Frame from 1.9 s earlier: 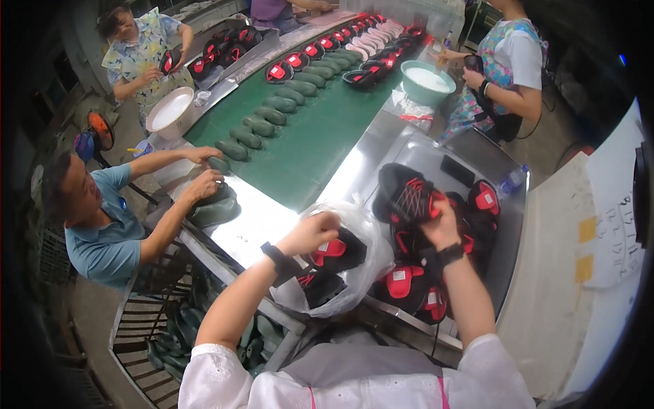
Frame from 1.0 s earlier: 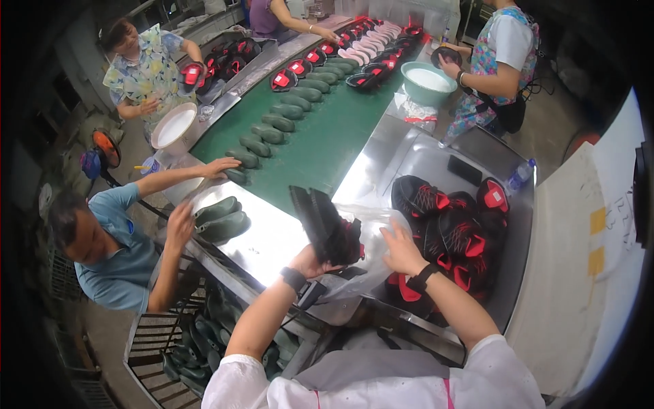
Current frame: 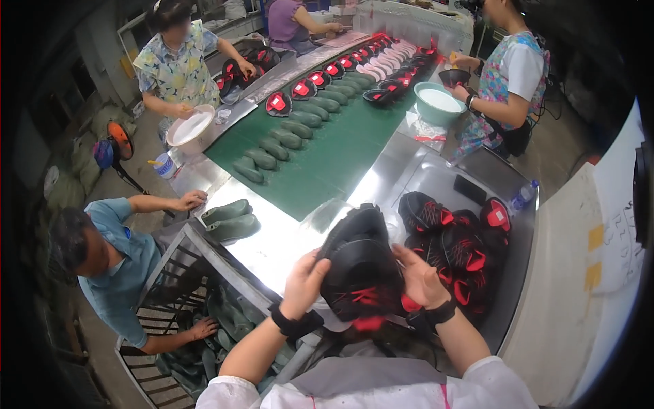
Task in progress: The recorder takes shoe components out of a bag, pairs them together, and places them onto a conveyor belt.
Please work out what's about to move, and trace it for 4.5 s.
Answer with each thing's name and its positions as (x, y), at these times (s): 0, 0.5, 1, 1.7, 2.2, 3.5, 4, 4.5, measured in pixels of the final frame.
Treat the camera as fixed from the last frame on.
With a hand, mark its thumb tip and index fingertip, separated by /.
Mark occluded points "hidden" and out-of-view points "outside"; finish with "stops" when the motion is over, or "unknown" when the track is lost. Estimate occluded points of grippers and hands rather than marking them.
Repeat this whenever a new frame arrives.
pair of black and red shoe uppers: (360, 266) (307, 234) (268, 215) (236, 126) stops
black and red shoe upper: hidden (363, 305) (325, 250) (332, 235) (316, 252) (377, 252) (342, 242) (352, 196)
bunch of black and red shoe uppers: hidden hidden hidden hidden hidden (421, 251) (389, 252) (417, 250)
clear plastic bag: (332, 227) (332, 227) (316, 261) (323, 254) (335, 275) (326, 266) (338, 286) (338, 286)
left hand: (322, 260)/(328, 251) (274, 243)/(285, 231) (255, 214)/(260, 209) (322, 241)/(326, 226) (307, 251)/(296, 240) (298, 260)/(281, 244) (333, 255)/(342, 244) (343, 204)/(344, 195)
right hand: (398, 277)/(391, 248) (393, 304)/(387, 302) (369, 294)/(366, 277) (347, 255)/(345, 246) (326, 260)/(333, 253) (422, 243)/(408, 235) (404, 243)/(394, 237) (437, 257)/(436, 246)

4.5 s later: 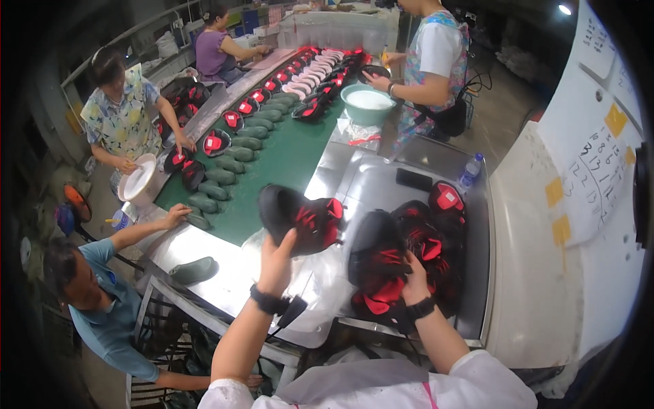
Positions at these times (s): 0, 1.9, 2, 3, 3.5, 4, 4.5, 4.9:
clear plastic bag: (312, 286) outside outside hidden outside hidden outside outside
crumpled bundle of plastic bags: hidden (569, 380) (569, 380) (578, 359) (581, 361) (574, 343) hidden hidden
left hand: (291, 231)/(291, 221) outside outside (581, 337)/(581, 332) (567, 351)/(572, 358) (541, 356)/(548, 349) unknown
right hand: (401, 256)/(397, 247) outside outside unknown

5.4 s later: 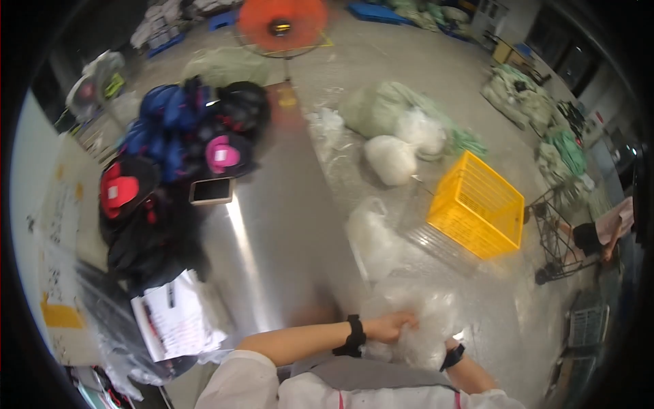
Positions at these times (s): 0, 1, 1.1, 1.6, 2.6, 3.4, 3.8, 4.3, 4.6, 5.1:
clear plastic bag: (409, 343) (461, 282) (460, 282) (418, 244) hidden hidden hidden hidden hidden hidden
crumpled bundle of plastic bags: (419, 319) (472, 270) (471, 269) (411, 231) hidden hidden hidden hidden hidden hidden
large stuffed white plastic bag: (374, 237) (365, 238) (366, 238) (387, 230) (398, 198) (365, 201) (383, 186) stops
left hand: (406, 337)/(416, 333) (385, 218)/(373, 209) (383, 217)/(371, 208) (405, 214)/(405, 215) (418, 204)/(418, 205) (393, 185)/(382, 181) (421, 246)/(414, 247) (434, 279)/(432, 281) (440, 259)/(436, 262) (416, 259)/(411, 261)
right hand: (428, 308)/(423, 303) (476, 267)/(475, 265) (474, 267)/(473, 264) (423, 245)/(421, 238) (384, 218)/(378, 215) (385, 170)/(383, 171) (422, 176)/(421, 176) (421, 164)/(417, 160) (424, 222)/(420, 225) (349, 167)/(337, 160)

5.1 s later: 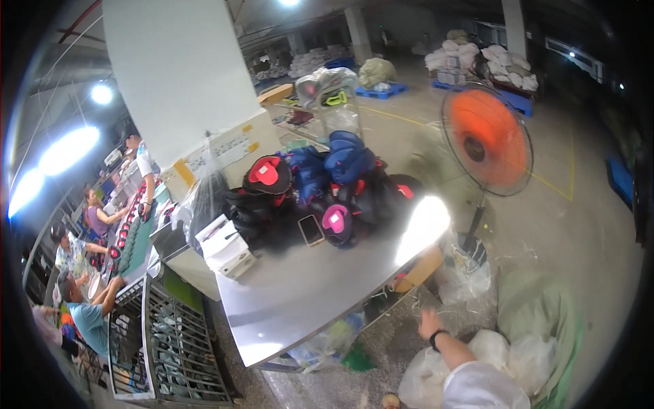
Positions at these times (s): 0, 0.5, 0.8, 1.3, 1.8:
left hand: outside (314, 386)/(316, 383) (319, 329)/(323, 323) (342, 313)/(339, 302) (352, 305)/(350, 297)
right hand: (422, 325)/(424, 311) (395, 261)/(394, 241) (418, 214)/(429, 199) (404, 213)/(408, 206) (418, 206)/(421, 195)

